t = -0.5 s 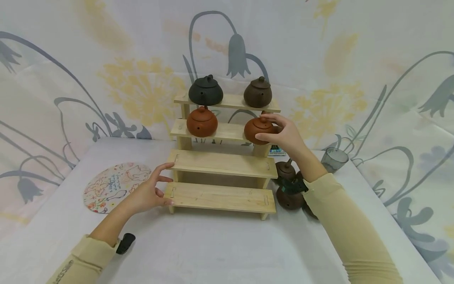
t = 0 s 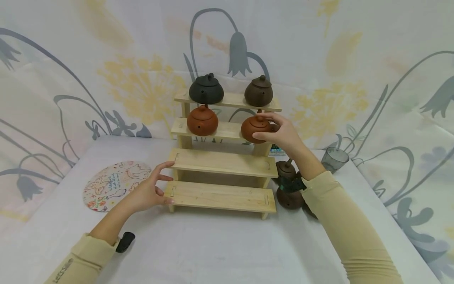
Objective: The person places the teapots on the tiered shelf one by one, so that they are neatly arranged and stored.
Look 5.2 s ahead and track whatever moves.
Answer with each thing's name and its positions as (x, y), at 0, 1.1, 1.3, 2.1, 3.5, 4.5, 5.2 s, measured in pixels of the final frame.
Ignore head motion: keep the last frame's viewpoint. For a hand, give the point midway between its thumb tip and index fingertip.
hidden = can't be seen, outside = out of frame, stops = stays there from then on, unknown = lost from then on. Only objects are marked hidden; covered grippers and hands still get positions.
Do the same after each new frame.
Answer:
brown clay teapot: (318, 206) (318, 206) (318, 206) (318, 206) (319, 204) (322, 203) (310, 191)
right hand: (257, 124) (283, 145) (289, 152) (313, 176) (322, 194) (324, 192) (312, 181)

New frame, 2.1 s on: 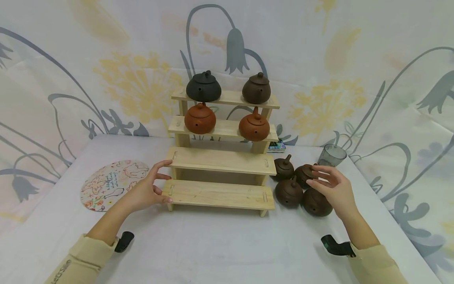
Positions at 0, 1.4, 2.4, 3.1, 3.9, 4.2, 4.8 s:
brown clay teapot: (316, 203) (317, 201) (320, 200) (308, 188) (274, 176) (258, 173) (225, 164)
right hand: (312, 174) (320, 191) (322, 189) (310, 178) (276, 165) (260, 162) (227, 154)

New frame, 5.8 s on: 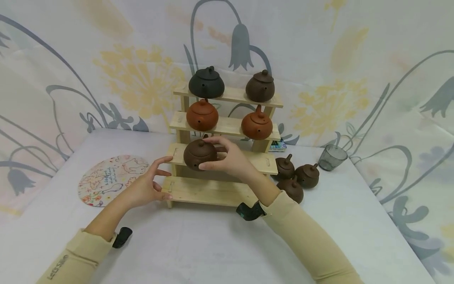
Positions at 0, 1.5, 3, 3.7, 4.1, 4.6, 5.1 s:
brown clay teapot: (292, 190) (292, 190) (289, 192) (293, 192) (286, 176) (262, 164) (255, 158)
right hand: (205, 151) (270, 171) (289, 189) (294, 187) (288, 174) (265, 161) (259, 155)

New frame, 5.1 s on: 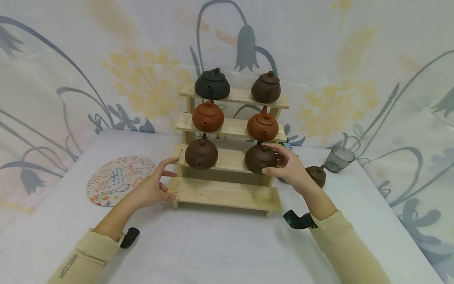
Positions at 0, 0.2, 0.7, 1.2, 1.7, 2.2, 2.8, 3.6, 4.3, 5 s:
dark brown clay teapot: (316, 176) (316, 176) (316, 176) (316, 176) (316, 176) (316, 176) (312, 177) (313, 177) (318, 179) (302, 186)
right hand: (264, 157) (266, 157) (288, 165) (305, 172) (317, 176) (318, 173) (314, 173) (312, 175) (317, 176) (301, 185)

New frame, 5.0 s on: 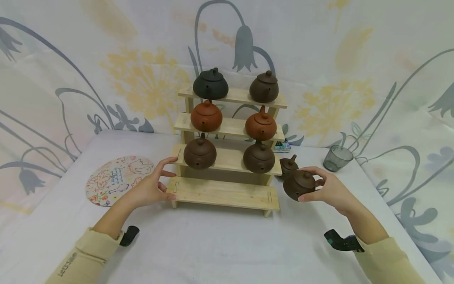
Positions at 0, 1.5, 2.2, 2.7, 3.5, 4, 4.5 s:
dark brown clay teapot: (299, 185) (241, 199) (210, 195) (197, 191) stops
right hand: (300, 184) (241, 197) (210, 193) (201, 190) (227, 190) (252, 191) (274, 186)

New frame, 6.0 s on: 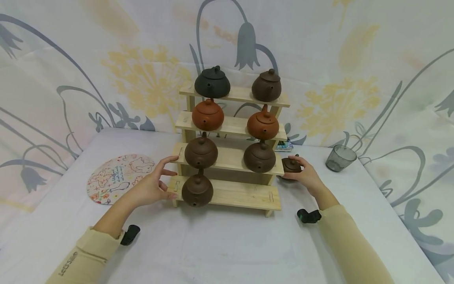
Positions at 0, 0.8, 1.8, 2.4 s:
dark brown clay teapot: (290, 169) (292, 179) (286, 202) hidden
right hand: (288, 165) (290, 176) (284, 200) unknown

